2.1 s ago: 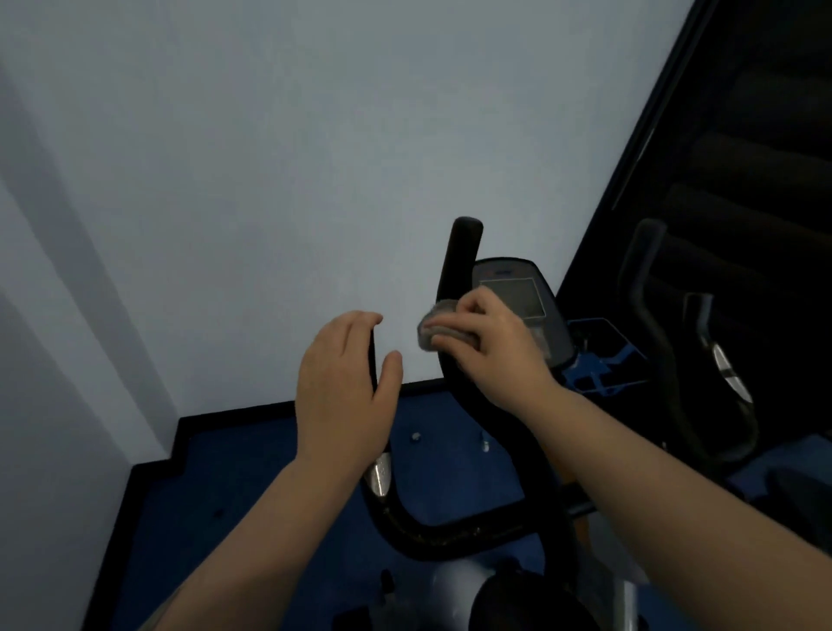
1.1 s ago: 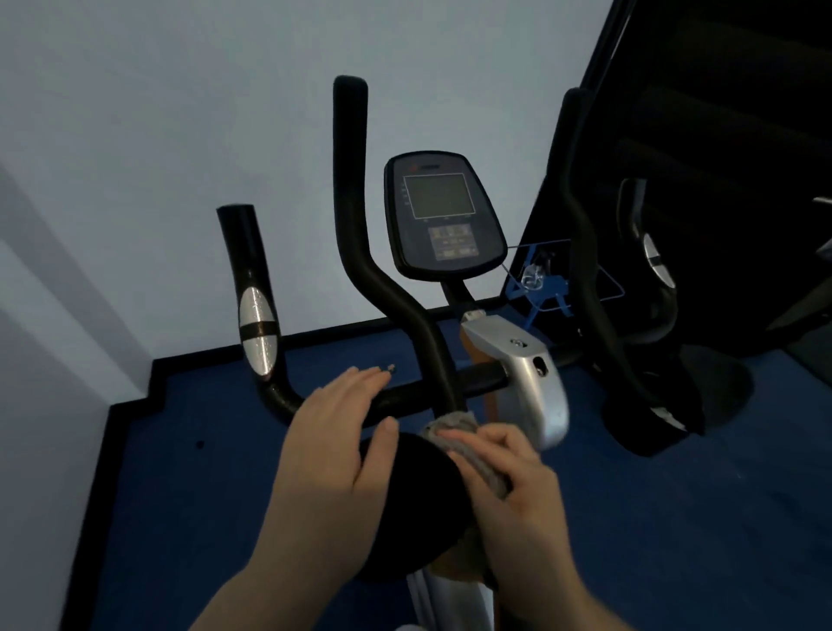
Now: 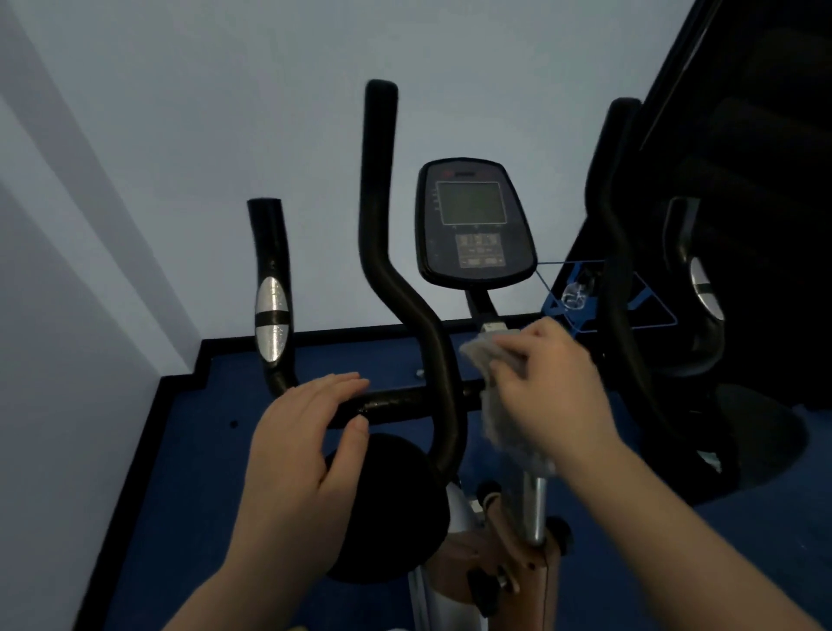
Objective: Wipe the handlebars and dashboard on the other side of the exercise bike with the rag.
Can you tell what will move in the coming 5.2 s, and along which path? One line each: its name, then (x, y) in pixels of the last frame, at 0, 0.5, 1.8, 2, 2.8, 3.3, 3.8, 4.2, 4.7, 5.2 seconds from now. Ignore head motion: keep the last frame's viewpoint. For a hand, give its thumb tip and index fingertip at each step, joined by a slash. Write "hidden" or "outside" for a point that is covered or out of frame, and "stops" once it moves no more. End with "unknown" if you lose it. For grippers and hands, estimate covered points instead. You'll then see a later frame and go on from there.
gray rag: (499, 390) (402, 378) (266, 370) (256, 322) (254, 209) (248, 212) (258, 295) (277, 329) (287, 371) (143, 484)
left hand: (364, 422)/(378, 375) (272, 416)/(269, 361) (206, 292)/(241, 265) (210, 255)/(243, 226) (212, 195)/(255, 183) (188, 170)/(234, 159) (210, 196)/(262, 180) (241, 281)/(297, 253) (248, 322)/(300, 305) (191, 388)/(232, 309)
right hand: (495, 351)/(481, 333) (399, 416)/(383, 409) (242, 346)/(277, 367) (242, 305)/(275, 286) (253, 203)/(250, 177) (250, 239)/(245, 186) (249, 284)/(283, 279) (246, 336)/(303, 324) (263, 378)/(307, 347) (160, 472)/(186, 438)

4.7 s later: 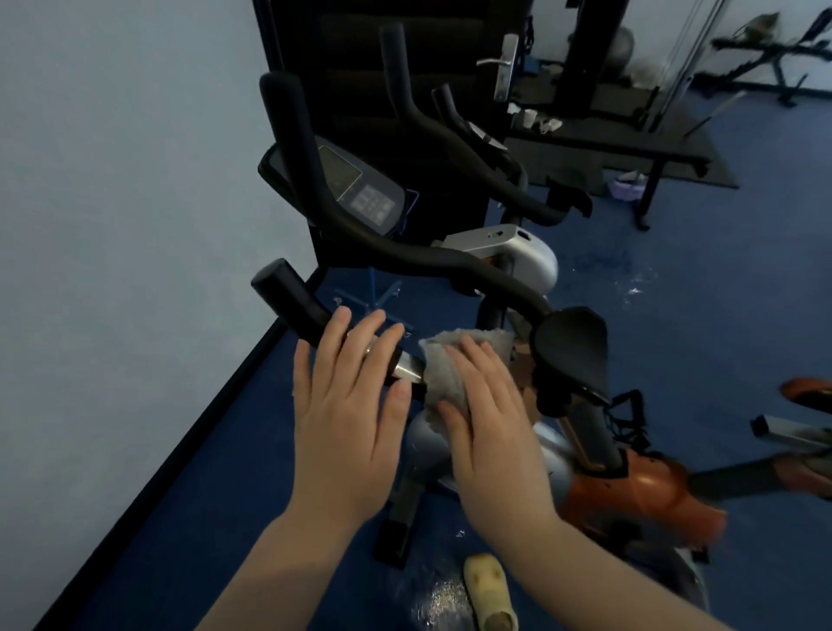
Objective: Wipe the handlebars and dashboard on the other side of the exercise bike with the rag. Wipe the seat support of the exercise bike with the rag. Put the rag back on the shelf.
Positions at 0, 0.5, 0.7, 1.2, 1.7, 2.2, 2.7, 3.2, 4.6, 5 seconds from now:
gray rag: (455, 370) (502, 543) (627, 581) outside outside outside outside outside (664, 121) (575, 111)
left hand: (396, 373)/(399, 324) (448, 449)/(408, 360) (535, 515)/(512, 433) outside outside outside outside outside (652, 149)/(633, 148) (563, 132)/(547, 131)
right hand: (439, 399)/(445, 340) (486, 531)/(483, 479) (609, 579)/(615, 535) outside outside outside outside outside (662, 122)/(653, 112) (573, 113)/(564, 102)

